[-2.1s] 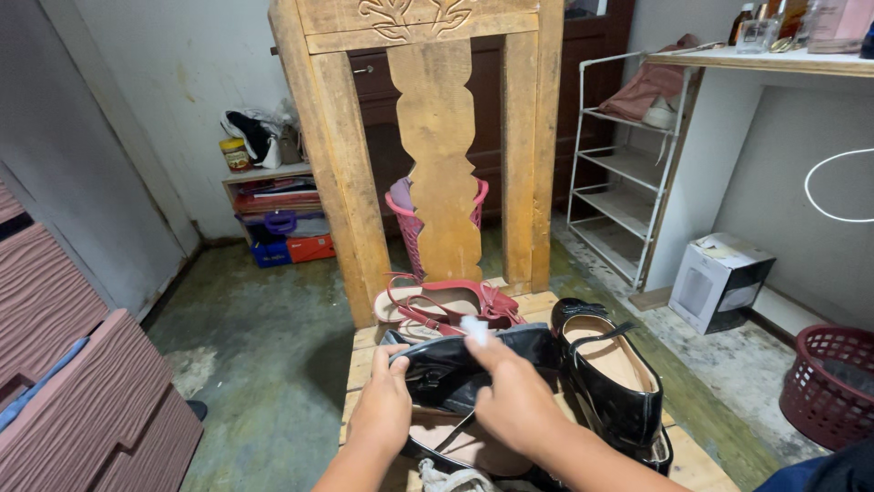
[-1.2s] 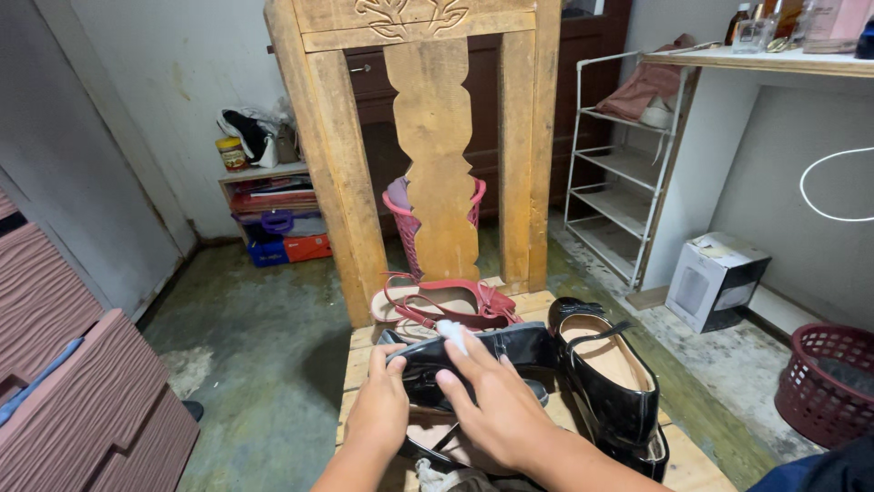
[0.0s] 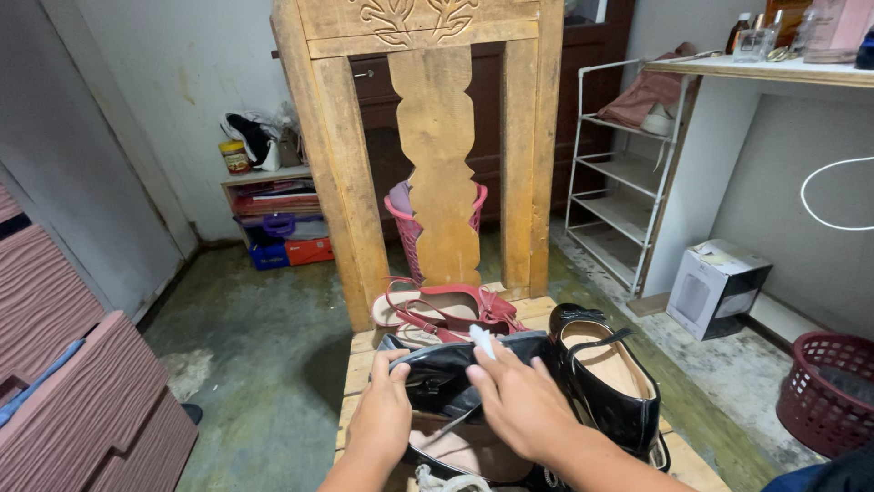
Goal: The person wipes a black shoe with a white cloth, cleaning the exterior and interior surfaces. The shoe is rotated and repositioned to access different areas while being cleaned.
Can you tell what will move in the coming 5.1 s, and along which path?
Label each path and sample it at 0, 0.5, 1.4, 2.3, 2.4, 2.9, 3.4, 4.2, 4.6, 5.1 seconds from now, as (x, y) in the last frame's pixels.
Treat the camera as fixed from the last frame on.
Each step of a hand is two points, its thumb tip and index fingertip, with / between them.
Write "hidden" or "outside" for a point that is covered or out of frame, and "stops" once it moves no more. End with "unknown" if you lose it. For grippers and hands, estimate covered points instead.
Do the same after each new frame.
small white cloth: (482, 340) (469, 340) (448, 339) (429, 338) (446, 332) (494, 339) (496, 337) (483, 339) (499, 341) (500, 340)
right hand: (475, 372)/(475, 342) (471, 371)/(469, 352) (458, 371)/(445, 348) (446, 375)/(436, 351) (456, 371)/(448, 347) (494, 363)/(495, 352) (495, 365)/(495, 354) (484, 367)/(486, 357) (502, 366)/(503, 356) (502, 367)/(503, 360)

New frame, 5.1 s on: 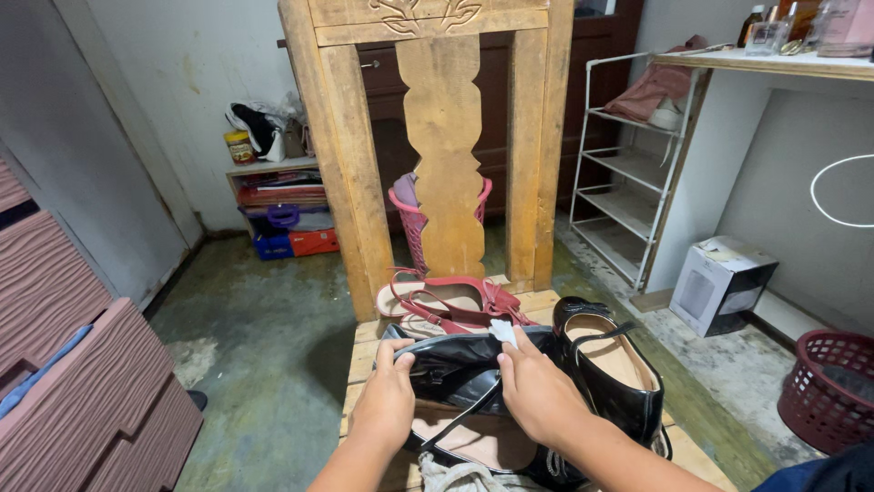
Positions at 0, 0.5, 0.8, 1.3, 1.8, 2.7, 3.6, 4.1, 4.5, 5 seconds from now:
small white cloth: (503, 331) (495, 330) (469, 333) (475, 329) (514, 328) (518, 323) (463, 317) (510, 330) (504, 332) (544, 324)
left hand: (406, 355)/(406, 348) (409, 356)/(409, 347) (405, 355)/(407, 346) (405, 355)/(407, 347) (407, 356)/(407, 351) (408, 354)/(408, 348) (405, 345)/(405, 342) stops
right hand: (505, 358)/(506, 350) (491, 358)/(495, 333) (461, 364)/(468, 329) (470, 363)/(479, 330) (492, 354)/(512, 334) (500, 355)/(513, 333) (466, 356)/(461, 331) (508, 366)/(511, 352) (506, 374)/(506, 347) (515, 344)/(535, 324)

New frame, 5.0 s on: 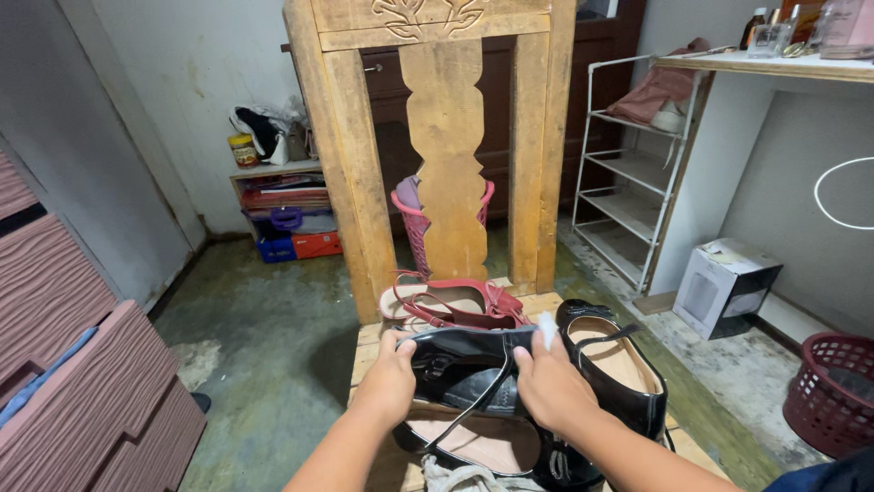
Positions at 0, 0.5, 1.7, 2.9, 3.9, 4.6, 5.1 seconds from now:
small white cloth: (546, 327) (523, 324) (482, 325) (439, 323) (444, 324) (512, 324) (522, 327)
right hand: (517, 346)/(537, 326) (505, 353)/(523, 341) (477, 358)/(481, 349) (450, 359)/(441, 336) (457, 359)/(445, 337) (507, 356)/(504, 340) (513, 356)/(518, 337)

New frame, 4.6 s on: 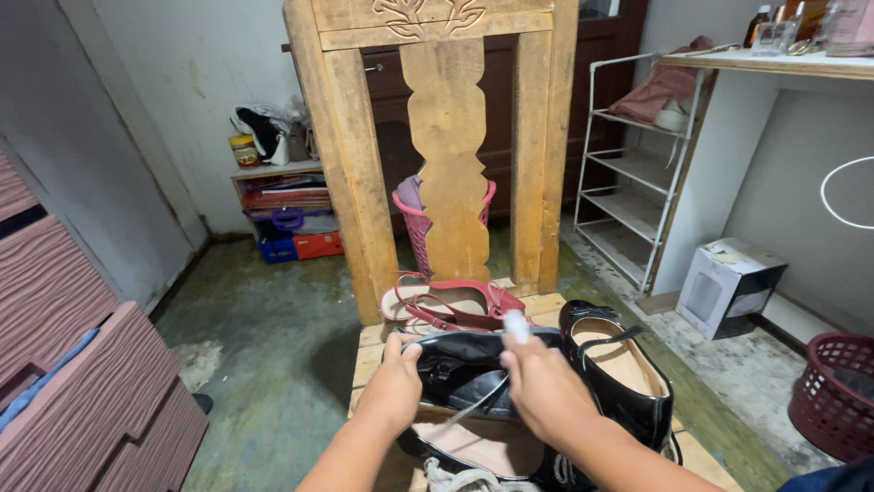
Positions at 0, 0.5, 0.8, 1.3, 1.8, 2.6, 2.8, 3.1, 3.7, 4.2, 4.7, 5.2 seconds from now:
black patent shoe with buckle strap: (479, 366) (479, 365) (477, 364) (478, 366) (480, 364) (471, 358) (460, 323) (462, 312) (474, 352) (481, 350) stops
small white cloth: (516, 325) (526, 328) (482, 335) (484, 330) (447, 323) (505, 319) (517, 294) (522, 284) (494, 299) (477, 309) (502, 306) (512, 309)
left hand: (412, 347)/(413, 344) (412, 348)/(413, 347) (412, 345)/(413, 346) (413, 346)/(414, 345) (412, 346)/(415, 344) (417, 323)/(428, 326) (419, 308)/(418, 283) (409, 319)/(399, 277) (420, 381)/(422, 345) (439, 363)/(421, 321) (433, 351)/(417, 303) (430, 360)/(429, 320)
right hand: (511, 358)/(507, 341) (517, 357)/(522, 338) (482, 374)/(482, 343) (483, 368)/(485, 344) (452, 369)/(448, 338) (500, 343)/(499, 326) (509, 322)/(508, 305) (512, 315)/(513, 295) (492, 335)/(486, 305) (493, 351)/(477, 325) (510, 347)/(498, 319) (495, 341)/(505, 309)

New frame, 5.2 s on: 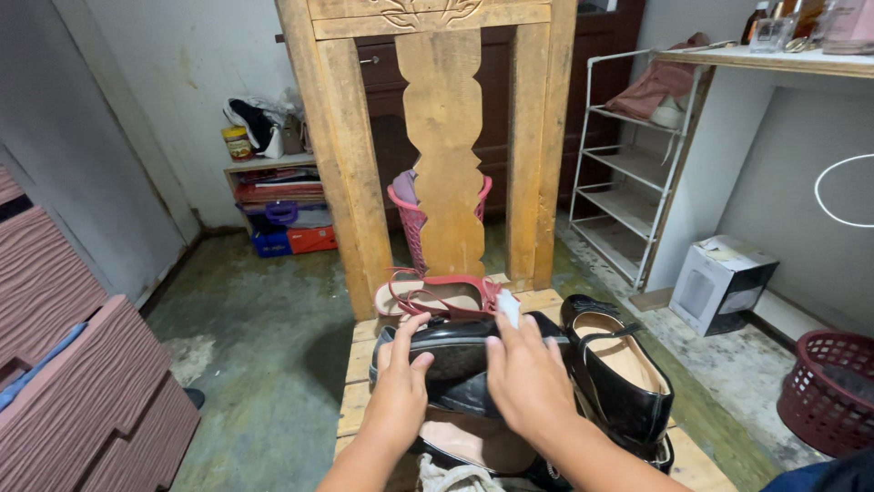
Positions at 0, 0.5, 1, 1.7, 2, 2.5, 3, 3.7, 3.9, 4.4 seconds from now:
small white cloth: (508, 306) (498, 307) (471, 313) (475, 313) (440, 320) (505, 308) (507, 310) (516, 310) (472, 311) (495, 310)
right hand: (491, 339)/(500, 305) (477, 341)/(493, 309) (465, 354)/(464, 320) (461, 348)/(466, 319) (439, 365)/(437, 330) (491, 340)/(496, 310) (489, 336)/(500, 314) (504, 333)/(504, 313) (472, 351)/(471, 321) (488, 345)/(490, 319)

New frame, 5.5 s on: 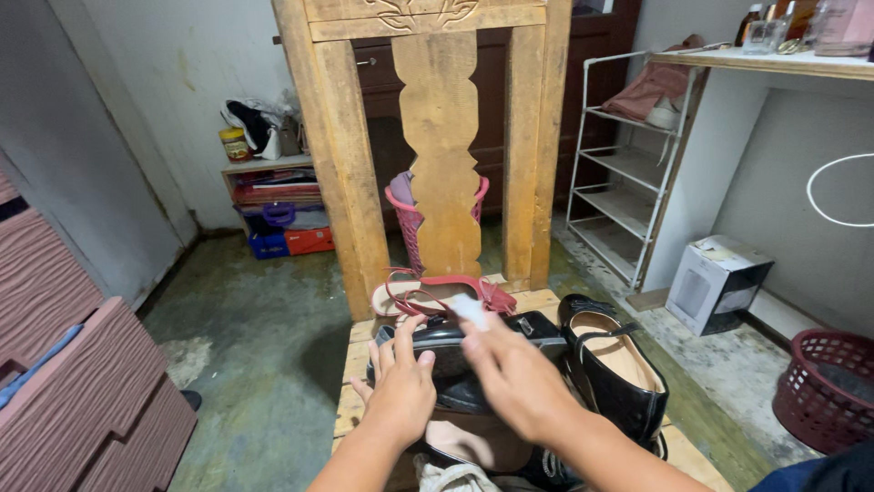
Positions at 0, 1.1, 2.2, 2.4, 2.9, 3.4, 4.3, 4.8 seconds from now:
black patent shoe with buckle strap: (478, 344) (462, 347) (451, 358) (453, 360) (451, 356) (453, 352) (487, 276) (489, 274)
small white cloth: (470, 310) (505, 290) (506, 299) (527, 297) (539, 296) (542, 294) (507, 217) (521, 215)
left hand: (429, 358)/(419, 320) (399, 346)/(398, 321) (378, 390)/(382, 361) (376, 390)/(383, 360) (372, 389)/(378, 361) (366, 394)/(375, 365) (498, 280)/(486, 238) (494, 267)/(477, 242)
right hand: (474, 344)/(468, 326) (512, 312)/(508, 323) (509, 322)/(504, 314) (520, 319)/(518, 309) (524, 312)/(527, 300) (522, 310)/(539, 297) (500, 253)/(503, 225) (519, 237)/(510, 213)

